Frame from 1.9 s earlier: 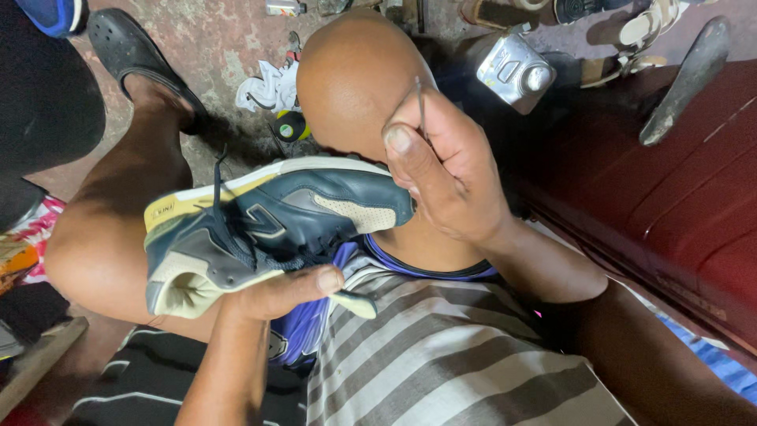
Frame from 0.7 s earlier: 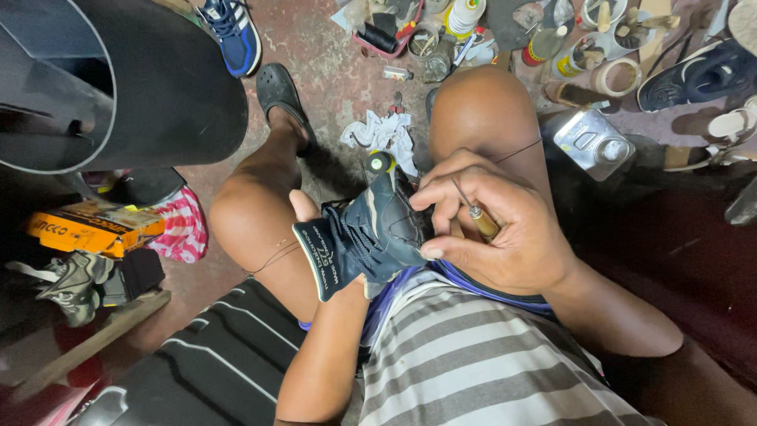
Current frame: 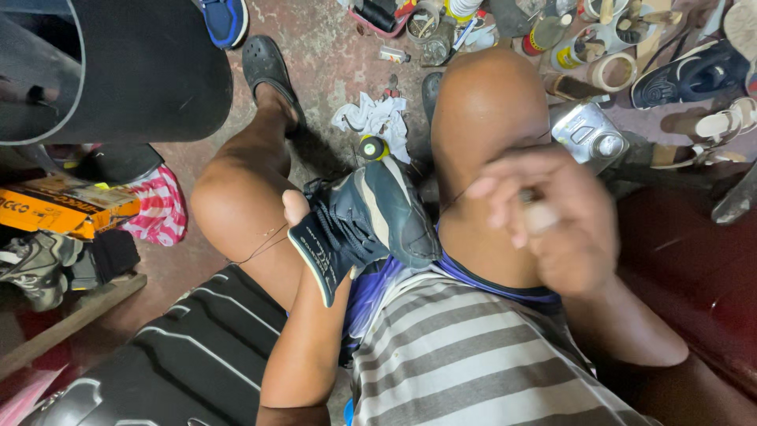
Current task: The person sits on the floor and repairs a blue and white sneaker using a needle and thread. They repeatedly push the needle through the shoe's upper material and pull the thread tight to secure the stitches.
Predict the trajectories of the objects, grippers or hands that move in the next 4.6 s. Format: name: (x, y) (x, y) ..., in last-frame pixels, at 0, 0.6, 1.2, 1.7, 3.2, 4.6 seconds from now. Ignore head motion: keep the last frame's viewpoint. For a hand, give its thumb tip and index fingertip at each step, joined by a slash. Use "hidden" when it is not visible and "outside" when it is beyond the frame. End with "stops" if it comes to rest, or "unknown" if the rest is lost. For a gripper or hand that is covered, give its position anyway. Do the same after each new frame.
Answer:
blue and white sneaker: (364, 222) (371, 215) (373, 211) (381, 199) (380, 196) (380, 191)
wooden-handled stitching needle: (529, 201) (492, 231) (503, 221) (534, 189) hidden (440, 248)
black stitching thread: (459, 199) (518, 155) (518, 155) (518, 155) (518, 155) (222, 283)
left hand: (282, 199)/(366, 170) (297, 203)/(361, 168) (322, 207)/(363, 164) (358, 220)/(371, 163) (405, 221)/(419, 182) (235, 279)/(250, 285)
right hand: (513, 213)/(500, 184) (493, 250)/(471, 229) (499, 249)/(474, 226) (524, 233)/(500, 205) (500, 196)/(508, 193) (386, 273)/(376, 177)

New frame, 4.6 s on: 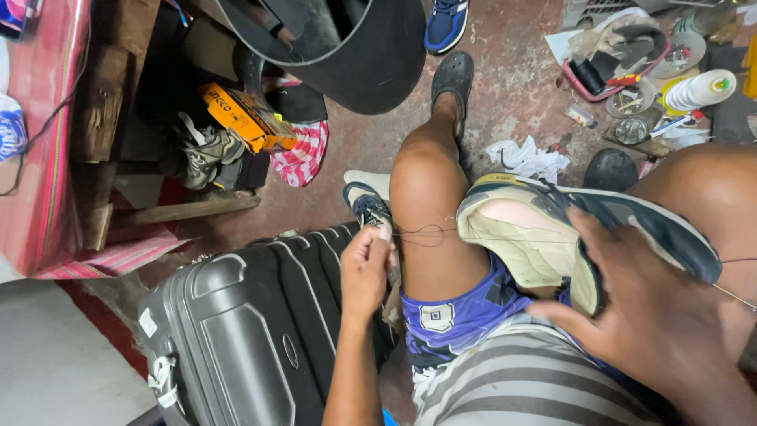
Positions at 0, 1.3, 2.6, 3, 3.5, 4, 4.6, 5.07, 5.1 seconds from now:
blue and white sneaker: (585, 231) (594, 230) (598, 247) (595, 248) (587, 246) (585, 248) (528, 231) stops
black stitching thread: (423, 233) (447, 228) (439, 235) (437, 236) (435, 238) (435, 237) (732, 248) (743, 253) (742, 254)
left hand: (385, 237)/(392, 248) (543, 247)/(550, 248) (594, 280)/(608, 265) (582, 287)/(593, 275) (585, 284)/(593, 270) (582, 276)/(595, 266) (534, 257)/(544, 246) (524, 259)/(525, 255) (524, 259)/(524, 255)
right hand: (545, 307)/(589, 216) (606, 274)/(609, 231) (735, 305)/(706, 299) (742, 307)/(717, 297) (736, 305)/(721, 295) (719, 310)/(718, 306) (714, 302)/(730, 302) (721, 296)/outside (720, 296)/outside

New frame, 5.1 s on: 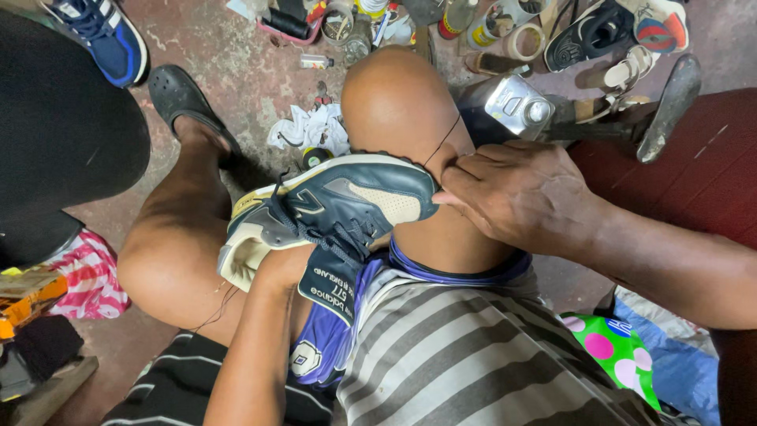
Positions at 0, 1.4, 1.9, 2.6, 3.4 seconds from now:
blue and white sneaker: (329, 211) (332, 214) (332, 215) (315, 214) (356, 206)
wooden-handled stitching needle: hidden (482, 204) (484, 203) (545, 205) (553, 214)
black stitching thread: (442, 141) (449, 149) (457, 153) (464, 202) (469, 147)
left hand: (340, 241)/(341, 233) (450, 211)/(448, 187) (451, 215)/(453, 191) (436, 211)/(439, 188) (490, 210)/(480, 193)
right hand: (439, 202)/(459, 178) (490, 200)/(470, 212) (502, 216)/(500, 205) (556, 212)/(556, 195) (542, 225)/(536, 213)

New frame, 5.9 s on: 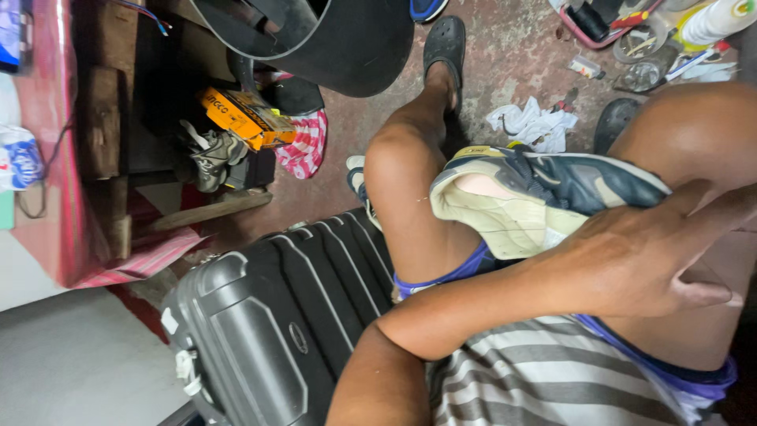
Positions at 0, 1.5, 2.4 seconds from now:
blue and white sneaker: (544, 195) (499, 183) (504, 185)
wooden-handled stitching needle: hidden (645, 223) (672, 225)
black stitching thread: hidden (609, 215) (386, 202)
left hand: (727, 304)/outside (454, 211)/(444, 221) (390, 213)/(369, 242)
right hand: (723, 207)/(721, 188) (576, 232)/(624, 172) (598, 221)/(636, 177)

